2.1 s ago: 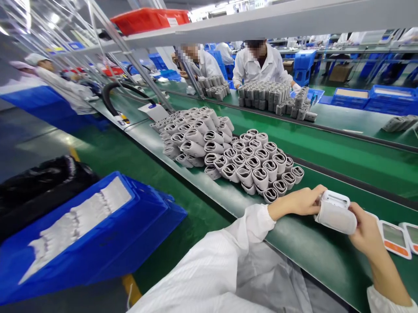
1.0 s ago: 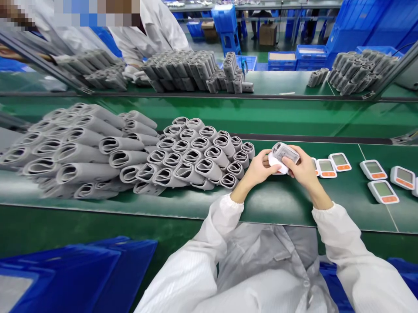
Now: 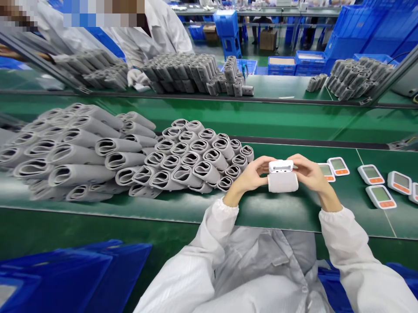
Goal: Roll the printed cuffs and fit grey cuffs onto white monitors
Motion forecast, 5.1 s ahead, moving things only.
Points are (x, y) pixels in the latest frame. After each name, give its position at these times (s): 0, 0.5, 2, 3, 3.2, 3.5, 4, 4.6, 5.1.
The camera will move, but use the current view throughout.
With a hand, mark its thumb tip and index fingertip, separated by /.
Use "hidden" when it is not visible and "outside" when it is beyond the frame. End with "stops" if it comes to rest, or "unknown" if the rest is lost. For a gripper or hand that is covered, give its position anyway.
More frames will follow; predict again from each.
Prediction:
white monitor with grey cuff: (282, 176) (278, 174) (289, 103) (264, 97) stops
white monitor with orange buttons: hidden hidden (278, 168) (236, 177) (216, 165) (215, 153) (240, 158) (275, 122) (273, 142)
rolled grey cuff: hidden hidden hidden hidden hidden (234, 140) (282, 135) (295, 115) (295, 133)
left hand: (278, 180)/(279, 162) (280, 179)/(285, 160) (282, 178)/(278, 159) (236, 190)/(243, 161) (218, 181)/(219, 144) (215, 155)/(218, 139) (219, 162)/(240, 137) (263, 116)/(279, 116) (270, 138)/(275, 138)
right hand: (290, 172)/(286, 166) (290, 166)/(284, 163) (288, 107)/(295, 101) (230, 158)/(215, 141) (223, 156)/(214, 143) (227, 149)/(228, 135) (290, 126)/(290, 131) (293, 117)/(291, 107) (295, 127)/(299, 134)

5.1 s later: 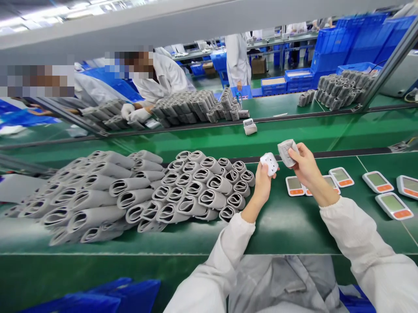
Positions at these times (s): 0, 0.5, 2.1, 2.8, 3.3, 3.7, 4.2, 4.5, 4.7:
white monitor with orange buttons: (269, 163) (272, 179) hidden (273, 180) (272, 182) (272, 184) (272, 181) stops
rolled grey cuff: (288, 153) (284, 171) (285, 171) (284, 172) (284, 172) (280, 180) (280, 181) (279, 179) (283, 177)
left hand: (265, 161)/(271, 159) (268, 177)/(275, 171) unknown
right hand: (287, 149)/(293, 153) (281, 171)/(285, 167) (282, 169)/(285, 166) (281, 171)/(281, 163) (281, 177)/(280, 165) (282, 185)/(275, 174) (283, 185)/(275, 175) (282, 185)/(275, 174) (280, 183)/(277, 169)

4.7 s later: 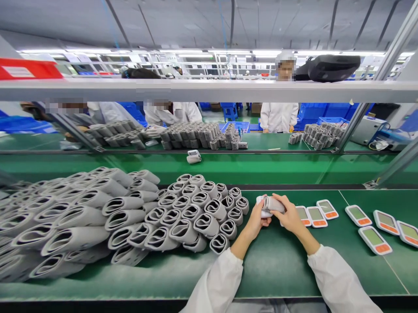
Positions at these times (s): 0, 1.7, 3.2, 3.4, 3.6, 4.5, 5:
white monitor with orange buttons: (264, 207) (268, 217) (268, 214) (267, 211) stops
left hand: (265, 198)/(267, 197) (269, 207)/(272, 209) (267, 201)/(273, 210) (263, 199)/(273, 211) (258, 197)/(274, 210) (252, 196)/(274, 212) (253, 195)/(273, 213)
right hand: (273, 211)/(270, 196) (272, 203)/(270, 196) (272, 202)/(271, 197) (272, 201)/(271, 196) (271, 202)/(270, 196) stops

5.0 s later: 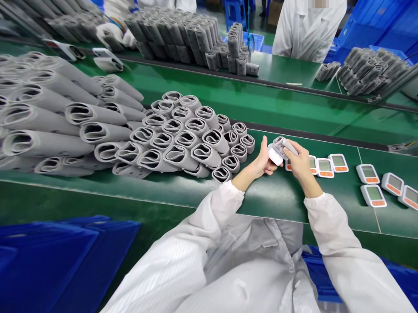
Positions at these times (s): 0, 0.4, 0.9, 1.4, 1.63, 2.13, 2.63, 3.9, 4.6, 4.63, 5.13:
white monitor with orange buttons: (275, 155) (273, 156) (277, 158) (276, 151) (276, 150) (278, 149) (285, 147) (287, 161) (285, 161) stops
rolled grey cuff: (285, 147) (283, 149) (289, 152) (289, 156) (285, 159) (285, 159) (288, 160) (285, 174) (284, 175) (283, 174) (284, 178)
left hand: (263, 135)/(283, 158) (262, 135)/(281, 155) (277, 140)/(280, 151) (283, 152)/(282, 145) (284, 156)/(282, 144) (281, 158)/(284, 146) (287, 156)/(285, 144) (282, 171)/(283, 162) (282, 170)/(282, 162) (282, 170)/(282, 162) (282, 173)/(284, 166)
right hand: (282, 148)/(282, 141) (280, 151)/(280, 142) (283, 157)/(283, 145) (285, 162)/(284, 149) (285, 165)/(282, 152) (288, 163)/(280, 153) (297, 154)/(292, 148) (290, 172)/(288, 166) (288, 172)/(286, 170) stops

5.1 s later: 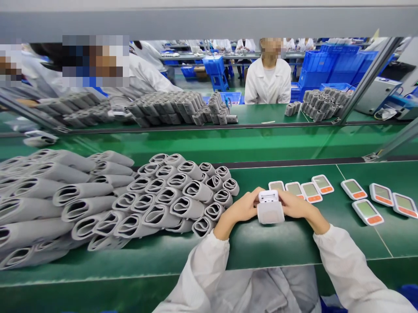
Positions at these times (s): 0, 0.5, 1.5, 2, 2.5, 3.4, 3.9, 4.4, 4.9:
white monitor with orange buttons: (268, 197) (286, 198) (278, 200) (276, 197) (271, 195) (275, 201) (289, 130) (283, 132) (246, 143)
rolled grey cuff: (270, 213) (295, 212) (284, 214) (280, 212) (274, 209) (259, 203) (274, 146) (277, 133) (229, 146)
white monitor with orange buttons: (277, 187) (277, 187) (277, 187) (277, 187) (277, 187) (277, 187) (277, 187) (275, 192) (268, 196)
right hand: (272, 208)/(272, 204) (272, 208)/(270, 204) (270, 208)/(267, 200) (270, 209)/(266, 198) (268, 208)/(266, 197) (270, 211)/(265, 187) (284, 133)/(295, 127) (281, 133)/(297, 126) (224, 185)/(208, 176)

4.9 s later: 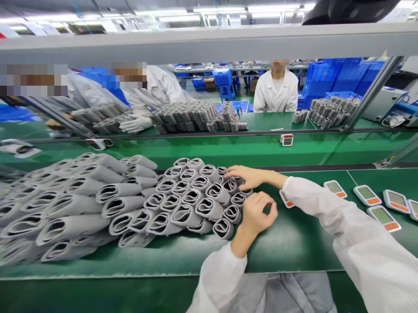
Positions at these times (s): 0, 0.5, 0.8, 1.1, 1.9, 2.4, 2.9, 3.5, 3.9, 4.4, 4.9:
white monitor with orange buttons: (287, 199) (287, 199) (287, 199) (287, 199) (287, 199) (282, 187) (274, 186) (275, 190) (274, 191) (278, 193) hidden
rolled grey cuff: hidden hidden hidden (218, 193) (308, 168) (308, 180) (286, 192) (288, 183) (283, 187) (290, 186) (288, 190)
left hand: (271, 201)/(271, 203) (231, 195)/(229, 183) (223, 194)/(224, 178) (217, 198)/(212, 175) (257, 197)/(255, 185) (284, 182)/(284, 175) (273, 187)/(273, 175) (272, 185)/(273, 179) (280, 187)/(274, 184) (273, 183)/(276, 184) unknown
right hand: (240, 188)/(225, 178) (234, 182)/(232, 176) (236, 181)/(233, 176) (226, 206)/(212, 188) (318, 163)/(314, 158) (316, 175)/(307, 169) (285, 192)/(282, 184) (289, 182)/(286, 179) (283, 188)/(283, 178) (291, 183)/(288, 178) (291, 183)/(285, 185)

